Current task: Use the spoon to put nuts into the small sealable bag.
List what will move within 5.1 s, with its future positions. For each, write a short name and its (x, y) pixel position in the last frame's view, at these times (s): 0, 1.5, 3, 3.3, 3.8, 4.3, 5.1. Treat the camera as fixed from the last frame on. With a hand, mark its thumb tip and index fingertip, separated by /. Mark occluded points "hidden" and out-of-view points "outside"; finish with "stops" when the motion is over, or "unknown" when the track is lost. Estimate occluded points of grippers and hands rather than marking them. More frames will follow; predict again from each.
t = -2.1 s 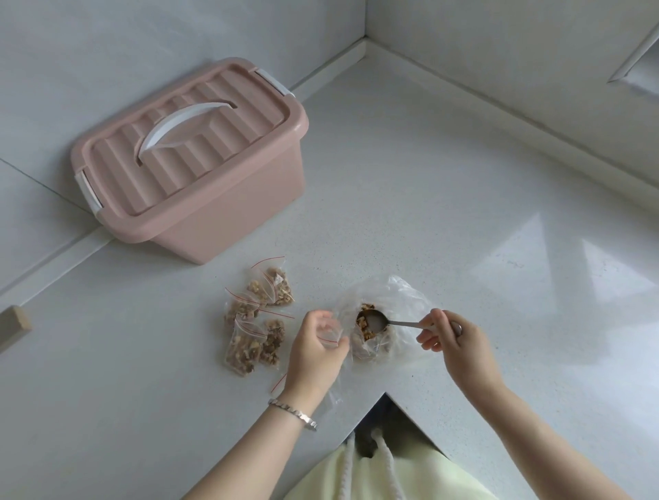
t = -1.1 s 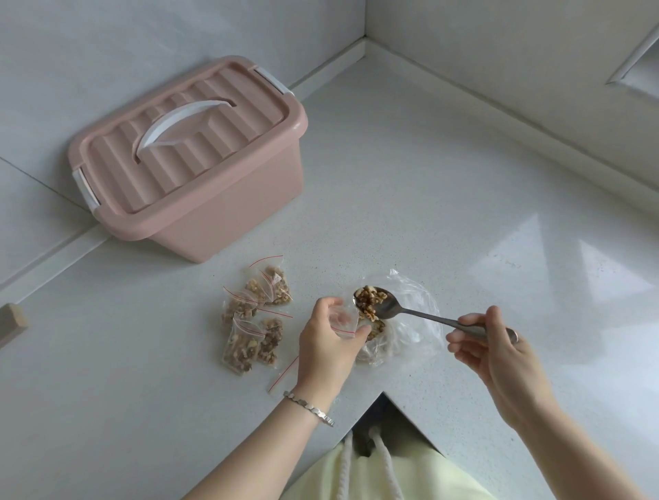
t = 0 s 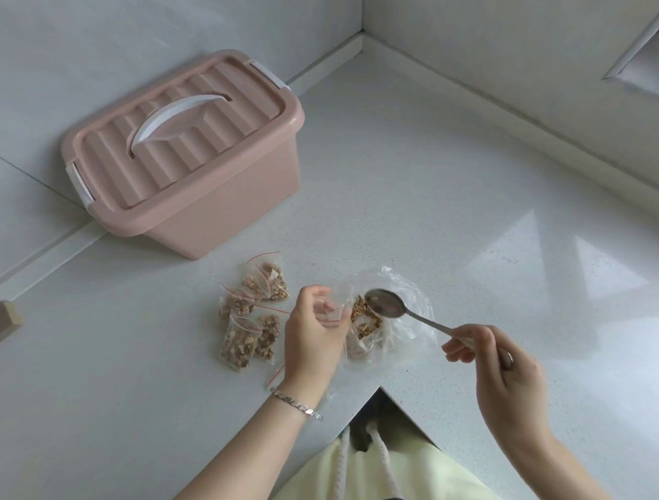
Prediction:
metal spoon: (435, 325) (434, 330) (408, 326) (394, 330) (404, 343) (430, 326) (427, 342)
small red-striped zip bag: (329, 314) (339, 325) (338, 329) (337, 327) stops
left hand: (351, 306)/(332, 290) (361, 326)/(338, 301) (350, 329)/(339, 316) (354, 330)/(343, 317) (350, 325)/(339, 314) (357, 321)/(339, 303) (351, 323)/(337, 309)
right hand: (477, 326)/(448, 341) (488, 322)/(454, 336) (429, 332)/(414, 337) (411, 337)/(398, 340) (435, 335)/(412, 346) (487, 324)/(446, 332) (462, 338)/(437, 350)

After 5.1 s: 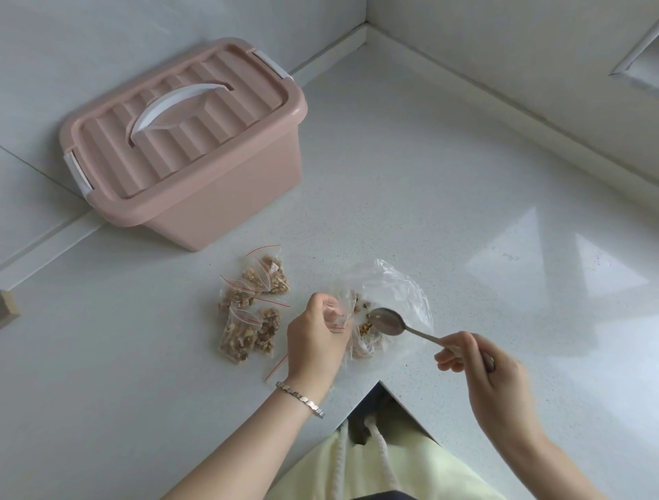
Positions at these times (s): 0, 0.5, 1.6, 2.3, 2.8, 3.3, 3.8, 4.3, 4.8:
metal spoon: (428, 337) (403, 342) (430, 323) (418, 324) (415, 336) (444, 264) (426, 260) (433, 267) (421, 272)
small red-striped zip bag: (337, 318) (343, 332) (328, 318) (355, 304) (349, 309) (323, 264) (365, 257) (344, 259) (355, 268)
left hand: (352, 317)/(338, 303) (352, 333)/(341, 321) (345, 316)/(334, 302) (376, 302)/(356, 291) (369, 308)/(362, 290) (330, 265)/(325, 250) (371, 260)/(373, 246) (349, 258)/(349, 246) (364, 269)/(364, 256)
right hand: (464, 333)/(438, 345) (420, 349)/(408, 360) (483, 318)/(446, 328) (481, 334)/(431, 339) (463, 345)/(428, 350) (482, 247)/(454, 262) (456, 251)/(434, 263) (472, 259)/(445, 270) (455, 261)/(431, 274)

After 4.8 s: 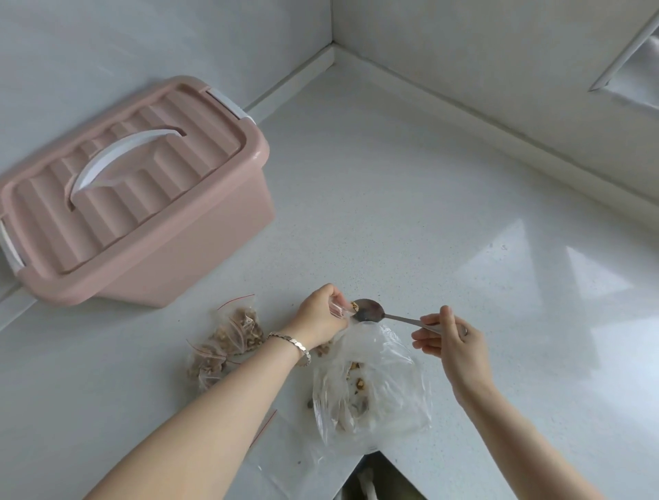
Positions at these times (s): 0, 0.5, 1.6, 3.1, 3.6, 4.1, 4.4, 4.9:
metal spoon: (408, 321) (409, 312) (414, 411) (417, 417) (404, 415) (403, 417) (408, 410) (404, 432)
small red-striped zip bag: (337, 318) (299, 344) (308, 495) (277, 494) (256, 477) (247, 412) (223, 441) (223, 441)
single nut piece: (354, 307) (330, 291) hidden hidden hidden hidden hidden hidden
left hand: (347, 316)/(344, 305) (326, 324)/(311, 291) (334, 399)/(323, 361) (321, 387)/(309, 364) (311, 366)/(288, 351) (267, 324)/(238, 322) (261, 369)/(249, 358) (272, 430)/(268, 412)
right hand: (443, 306)/(419, 323) (471, 299)/(430, 318) (437, 394)/(420, 418) (497, 422)/(437, 417) (462, 426)/(427, 432) (458, 415)/(418, 414) (455, 409)/(424, 419) (453, 421)/(441, 457)

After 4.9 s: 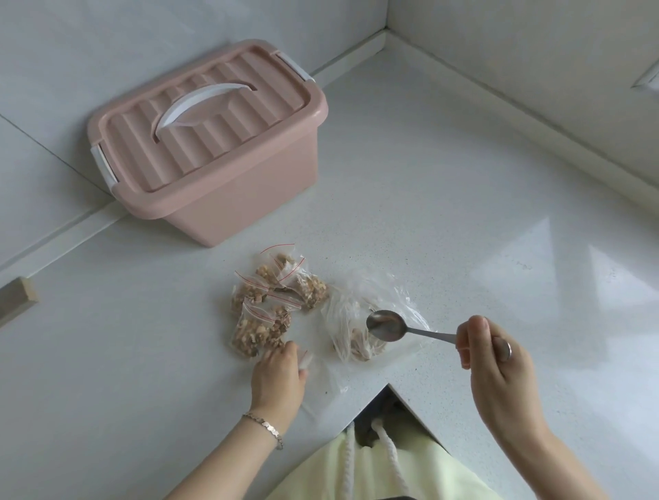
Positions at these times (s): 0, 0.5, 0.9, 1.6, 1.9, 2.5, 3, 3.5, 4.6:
metal spoon: (435, 335) (429, 324) (439, 329) (442, 348) (439, 343) (451, 319) (446, 312) (434, 313) (412, 294)
small red-striped zip bag: (317, 380) (356, 314) (399, 311) (400, 319) (404, 325) (411, 313) (404, 315) (392, 316) (359, 347)
large clear plastic bag of nuts: (369, 321) (369, 321) (369, 321) (369, 321) (369, 321) (369, 321) (369, 321) (369, 321) (386, 322)
left hand: (301, 359)/(298, 345) (354, 298)/(346, 305) (375, 307)/(393, 306) (389, 324)/(397, 322) (394, 319)/(397, 326) (387, 310)/(383, 324) (431, 360)/(407, 255) (412, 328)/(388, 272) (374, 347)/(369, 337)
right hand: (480, 322)/(464, 358) (403, 288)/(384, 307) (387, 318)/(385, 313) (379, 337)/(376, 330) (384, 327)/(375, 329) (402, 303)/(397, 316) (393, 307)/(399, 319) (385, 315)/(390, 327) (405, 298)/(413, 307)

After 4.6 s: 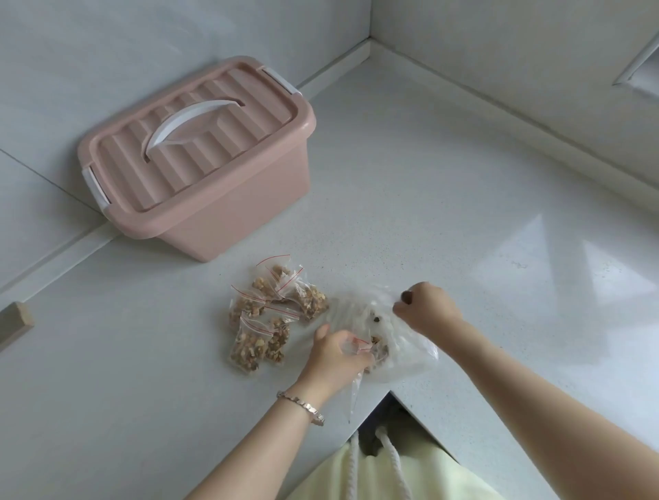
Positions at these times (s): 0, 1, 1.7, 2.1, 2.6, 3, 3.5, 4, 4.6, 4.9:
metal spoon: (409, 299) (496, 324) (485, 293) (418, 328) (408, 331) (409, 340) (437, 335) (425, 315) (436, 336) (429, 333)
small red-striped zip bag: (356, 358) (328, 301) (338, 318) (321, 323) (343, 322) (336, 324) (336, 332) (344, 339) (349, 341) (346, 334)
large clear plastic bag of nuts: (383, 330) (397, 299) (389, 327) (396, 333) stops
left hand: (373, 355)/(368, 345) (348, 290)/(346, 282) (352, 310)/(345, 301) (337, 315)/(329, 307) (357, 322)/(353, 313) (352, 320)/(341, 307) (352, 336)/(340, 315) (367, 344)/(346, 315) (366, 346)/(350, 330) (359, 334)/(346, 323)
right hand: (402, 304)/(411, 313) (444, 265)/(446, 275) (558, 229)/(509, 295) (430, 306)/(424, 331) (428, 317)/(414, 332) (435, 327)/(414, 340) (481, 310)/(454, 333) (464, 271)/(437, 305) (457, 311)/(442, 333) (449, 318)/(433, 333)

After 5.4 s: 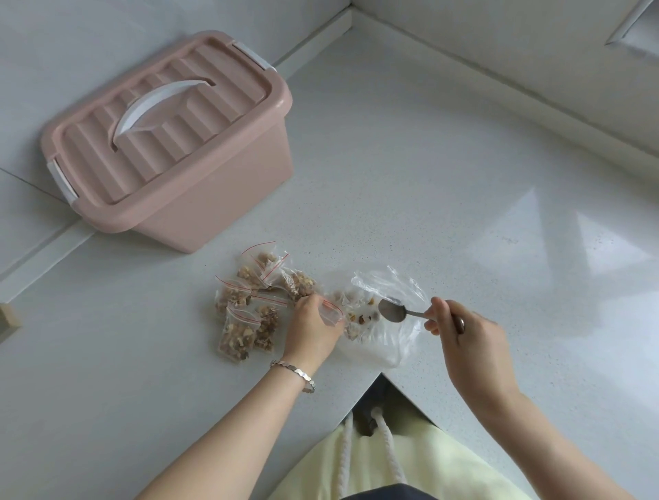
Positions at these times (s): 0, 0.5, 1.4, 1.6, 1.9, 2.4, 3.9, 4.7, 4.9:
metal spoon: (419, 314) (418, 313) (411, 324) (409, 321) (403, 316) (403, 320) (373, 317) (399, 323) (400, 320)
right hand: (438, 301)/(422, 316) (431, 294)/(420, 312) (434, 297)/(419, 324) (427, 298)/(416, 321) (424, 299)/(411, 320) (422, 307)/(406, 320) (391, 304)/(378, 321) (418, 309)/(402, 324) (417, 307)/(401, 320)

